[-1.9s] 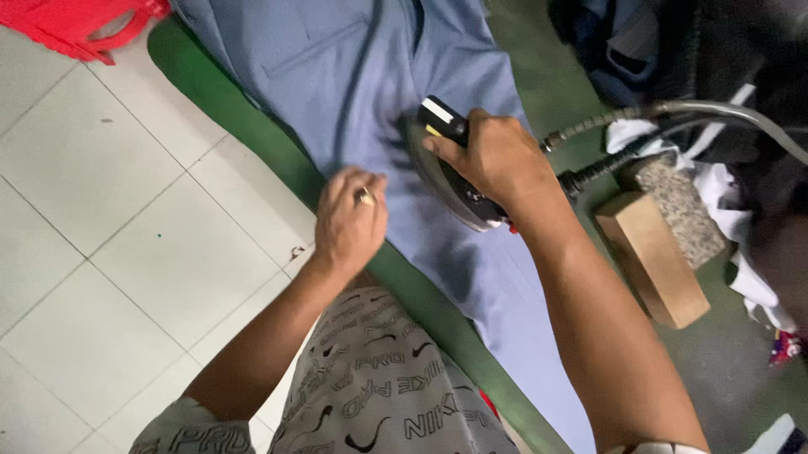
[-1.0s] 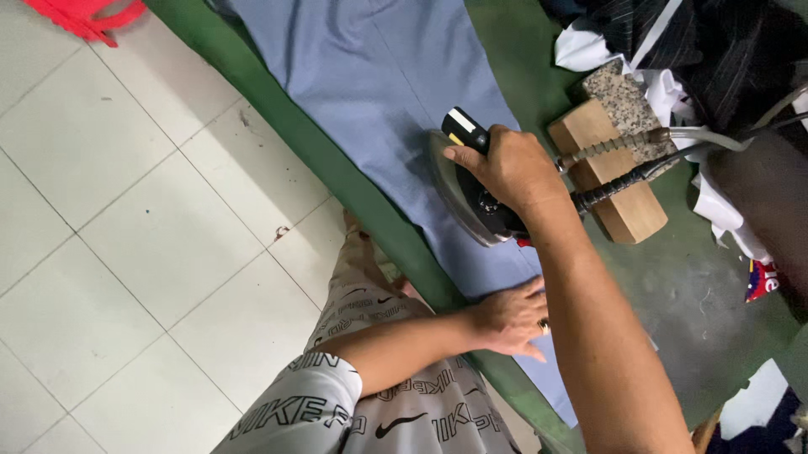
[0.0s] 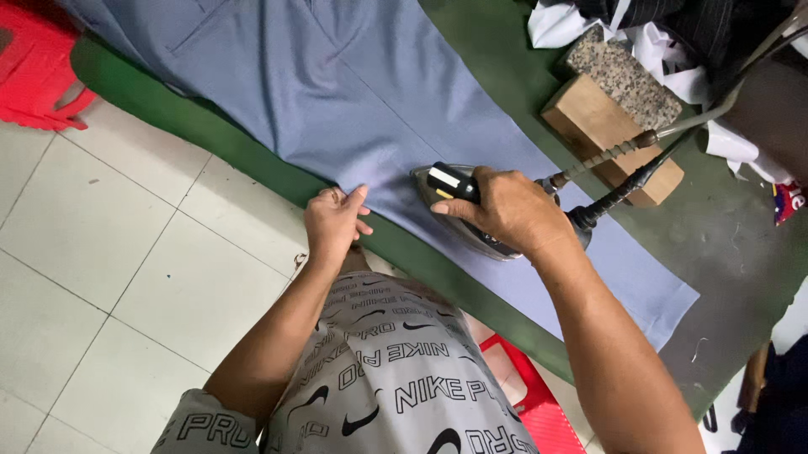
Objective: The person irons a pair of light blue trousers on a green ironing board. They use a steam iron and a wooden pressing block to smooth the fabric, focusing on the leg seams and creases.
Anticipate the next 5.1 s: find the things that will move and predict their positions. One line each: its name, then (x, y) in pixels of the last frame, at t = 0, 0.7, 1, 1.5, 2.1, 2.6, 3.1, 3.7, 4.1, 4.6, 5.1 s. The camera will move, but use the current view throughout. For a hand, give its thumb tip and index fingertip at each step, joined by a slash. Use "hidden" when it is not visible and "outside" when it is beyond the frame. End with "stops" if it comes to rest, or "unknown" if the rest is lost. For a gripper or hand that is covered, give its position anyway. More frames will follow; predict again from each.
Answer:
black steam iron: (486, 214) (465, 224) (456, 218) (436, 222) (530, 273) (539, 284) (541, 288) (524, 284) (476, 237) (458, 193) (425, 169)
speckled granite block: (624, 79) (624, 79) (624, 79) (624, 79) (624, 79) (627, 88) (536, 86) (449, 109) stops
left hand: (365, 190)/(358, 206) (345, 168)/(341, 188) (332, 172)/(318, 186) (346, 154)/(346, 156) (564, 103)/(560, 105) (595, 104)/(645, 64) (486, 132)/(542, 52) (425, 211)/(431, 168) (403, 158)/(403, 143) (403, 208)/(393, 167) (374, 204)/(343, 161)
right hand: (433, 206)/(478, 202) (406, 222)/(448, 217) (394, 222)/(436, 214) (379, 217)/(414, 215) (480, 276)/(508, 278) (483, 280)/(520, 285) (486, 284)/(525, 288) (487, 283)/(512, 279) (456, 221)/(490, 224) (423, 164)/(461, 170) (369, 145)/(408, 151)

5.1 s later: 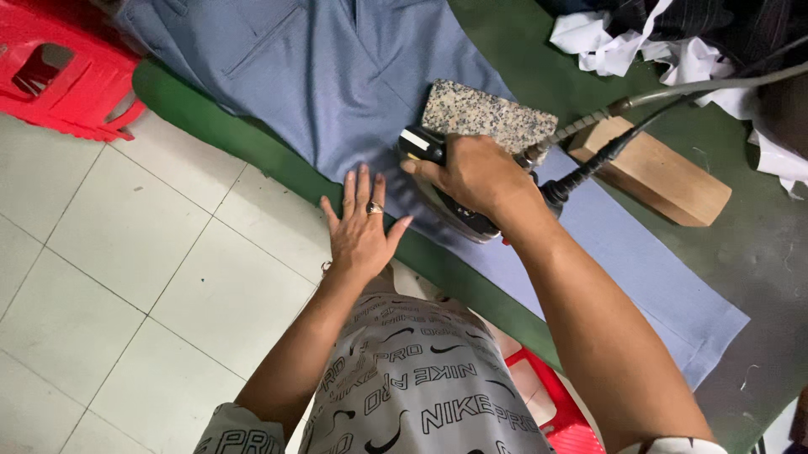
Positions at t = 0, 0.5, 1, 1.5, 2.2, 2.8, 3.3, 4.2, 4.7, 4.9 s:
black steam iron: (465, 187) (447, 207) (443, 207) (425, 202) (423, 209) (448, 225) (455, 233) (489, 255) (445, 228) (432, 220)
left hand: (409, 219)/(380, 176) (360, 198)/(351, 174) (317, 175)/(297, 176) (335, 175)/(323, 180) (331, 170)/(328, 147) (408, 191)/(429, 151) (407, 183)/(421, 142) (387, 193)/(407, 158) (372, 182)/(397, 147) (359, 160)/(387, 129)
right hand: (410, 163)/(447, 168) (386, 199)/(429, 193) (374, 216)/(417, 209) (356, 211)/(400, 209) (352, 213)/(398, 207) (383, 226)/(424, 222) (392, 229)/(429, 224) (430, 247)/(460, 242) (376, 225)/(412, 219) (366, 215)/(397, 210)

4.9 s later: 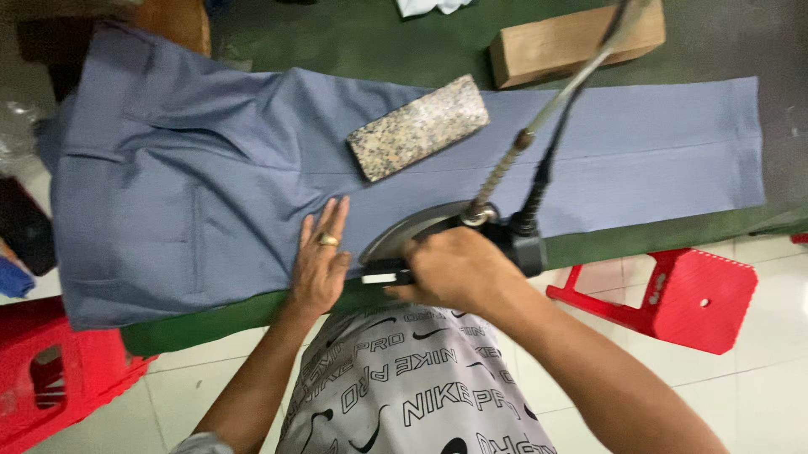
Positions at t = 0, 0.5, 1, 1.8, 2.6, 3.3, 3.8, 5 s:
black steam iron: (448, 246) (453, 240) (506, 222) (588, 215) (618, 213) (620, 211) (623, 211) (690, 185)
wooden pressing block: (577, 42) (577, 42) (577, 42) (617, 51) (437, 239) (435, 240) (392, 259) (476, 233)
left hand: (349, 250)/(346, 204) (351, 240)/(358, 200) (389, 184)/(394, 153) (621, 97)/(642, 11) (446, 265)/(465, 227) (446, 266)/(464, 230) (406, 284)/(416, 252) (486, 262)/(504, 229)
right hand: (397, 291)/(415, 262) (400, 279)/(419, 249) (454, 270)/(475, 236) (534, 264)/(555, 231) (566, 261)/(583, 232) (567, 261)/(581, 231) (570, 262)/(582, 229) (651, 225)/(649, 198)

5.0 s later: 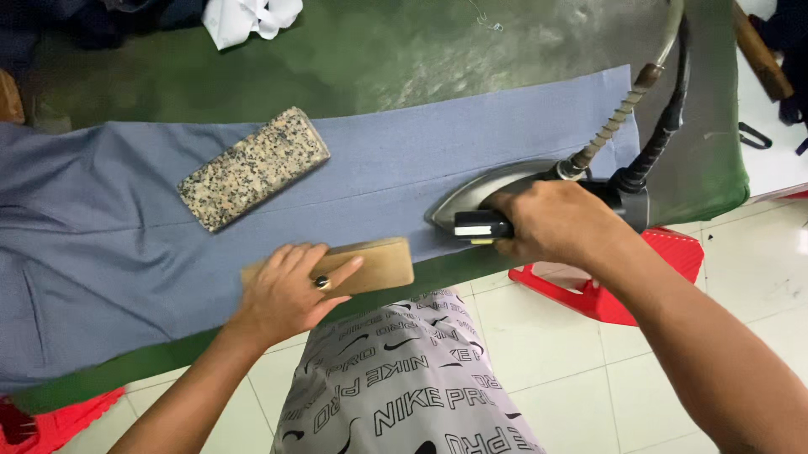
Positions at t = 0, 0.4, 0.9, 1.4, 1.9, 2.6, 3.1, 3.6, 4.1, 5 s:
black steam iron: (537, 202) (545, 233) (544, 229) (452, 252) (424, 252) (566, 220) (627, 197) (609, 206) (522, 234) (319, 291)
wooden pressing block: (328, 271) (359, 266) (357, 275) (265, 294) (258, 289) (401, 259) (469, 245) (370, 272) (270, 295) (230, 273)
left hand: (347, 296)/(358, 263) (371, 295)/(378, 258) (370, 300)/(364, 249) (287, 318)/(285, 271) (280, 315)/(264, 263) (416, 281)/(412, 231) (480, 267)/(484, 215) (386, 295)/(378, 238) (298, 307)/(266, 264) (236, 275)/(228, 242)
right hand: (498, 249)/(504, 216) (509, 282)/(510, 255) (522, 275)/(528, 257) (416, 307)/(435, 284) (384, 307)/(418, 277) (554, 268)/(569, 236) (626, 240)/(626, 203) (595, 259)/(607, 218) (486, 286)/(505, 249) (282, 345)/(297, 310)

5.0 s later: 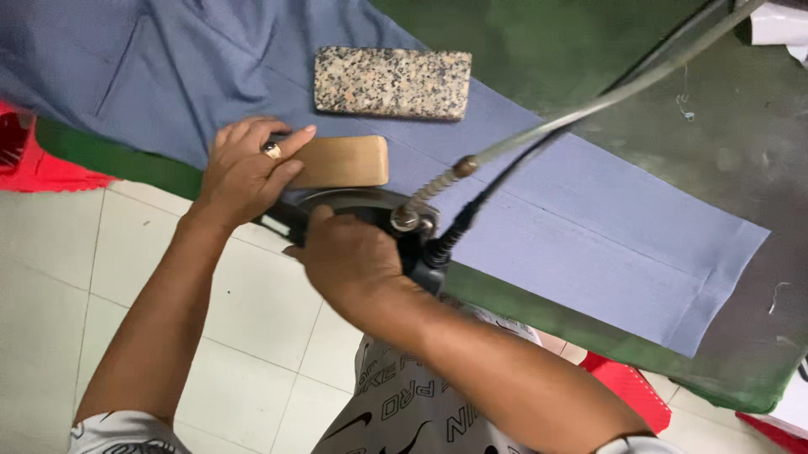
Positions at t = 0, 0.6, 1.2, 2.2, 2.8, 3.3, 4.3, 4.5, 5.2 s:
black steam iron: (360, 231) (338, 226) (451, 264) (441, 257) (325, 220) (329, 222) (496, 277) (514, 285) (577, 313)
wooden pressing block: (307, 161) (309, 154) (303, 179) (271, 156) (272, 151) (274, 150) (321, 223) (339, 227) (380, 241)
left hand: (301, 165)/(314, 133) (305, 162)/(301, 115) (309, 211)/(300, 145) (288, 188)/(267, 123) (271, 156)/(275, 118) (287, 185)/(261, 108) (332, 254)/(340, 201) (349, 261)/(358, 207) (382, 272)/(403, 220)
right hand: (299, 253)/(330, 233) (260, 246)/(297, 227) (382, 293)/(423, 268) (374, 276)/(413, 260) (246, 236)/(293, 225) (251, 241)/(293, 228) (435, 304)/(471, 286) (454, 314)/(488, 292) (514, 337)/(551, 312)

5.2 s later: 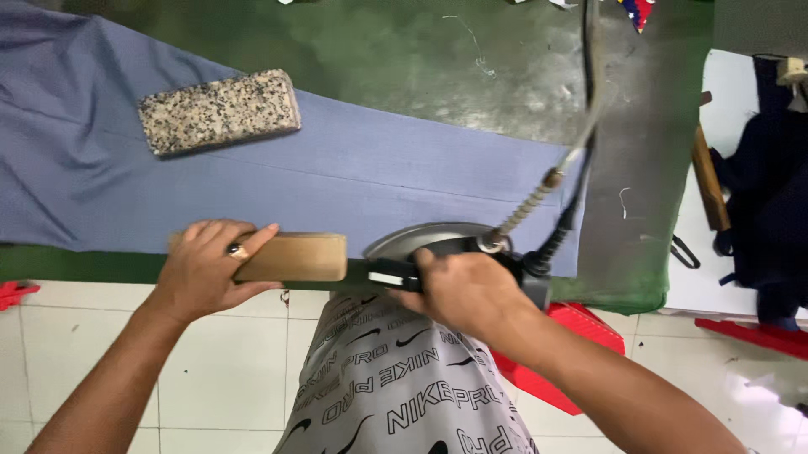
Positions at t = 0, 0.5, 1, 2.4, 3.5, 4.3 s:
black steam iron: (454, 262) (560, 265) (581, 272) (418, 262) (406, 267) (459, 268)
wooden pressing block: (261, 256) (373, 261) (413, 262) (233, 245) (246, 243) (272, 249)
left hand: (276, 285)/(277, 229) (387, 292)/(390, 235) (420, 294)/(425, 238) (251, 272)/(248, 214) (267, 271)/(260, 213) (286, 279)/(291, 223)
right hand: (399, 301)/(429, 269) (516, 307)/(533, 270) (553, 302)/(587, 282) (357, 305)/(391, 269) (339, 321)/(369, 301) (395, 306)/(422, 271)

